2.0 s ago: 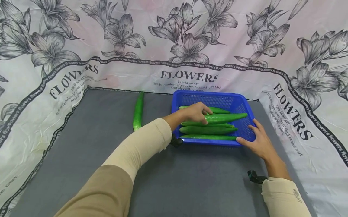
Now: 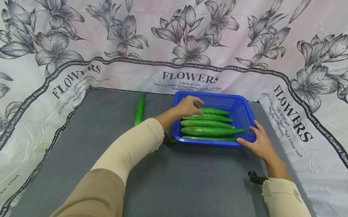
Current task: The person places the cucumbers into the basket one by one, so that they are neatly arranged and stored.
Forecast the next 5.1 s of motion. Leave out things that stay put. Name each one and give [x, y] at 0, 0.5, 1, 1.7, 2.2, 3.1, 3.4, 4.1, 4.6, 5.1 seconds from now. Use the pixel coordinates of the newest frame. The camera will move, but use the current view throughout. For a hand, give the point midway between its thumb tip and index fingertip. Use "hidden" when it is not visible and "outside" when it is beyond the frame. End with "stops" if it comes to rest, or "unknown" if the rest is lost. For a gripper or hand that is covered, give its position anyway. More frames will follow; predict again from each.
green cucumber: [140, 112] [140, 112] [140, 112] [140, 112] [138, 112] [138, 113] [137, 116] [138, 110] [152, 102] [170, 95]
left hand: [206, 109] [195, 98] [182, 93] [157, 98] [146, 105] [141, 114] [138, 117] [140, 111] [151, 105] [165, 100]

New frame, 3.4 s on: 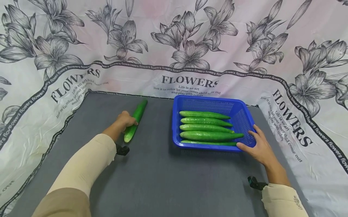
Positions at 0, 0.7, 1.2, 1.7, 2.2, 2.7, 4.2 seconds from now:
green cucumber: [136, 120] [137, 115] [152, 108] [172, 102] [205, 100] [216, 107] [212, 125]
left hand: [137, 120] [139, 115] [151, 109] [165, 104] [192, 102] [205, 110] [208, 124]

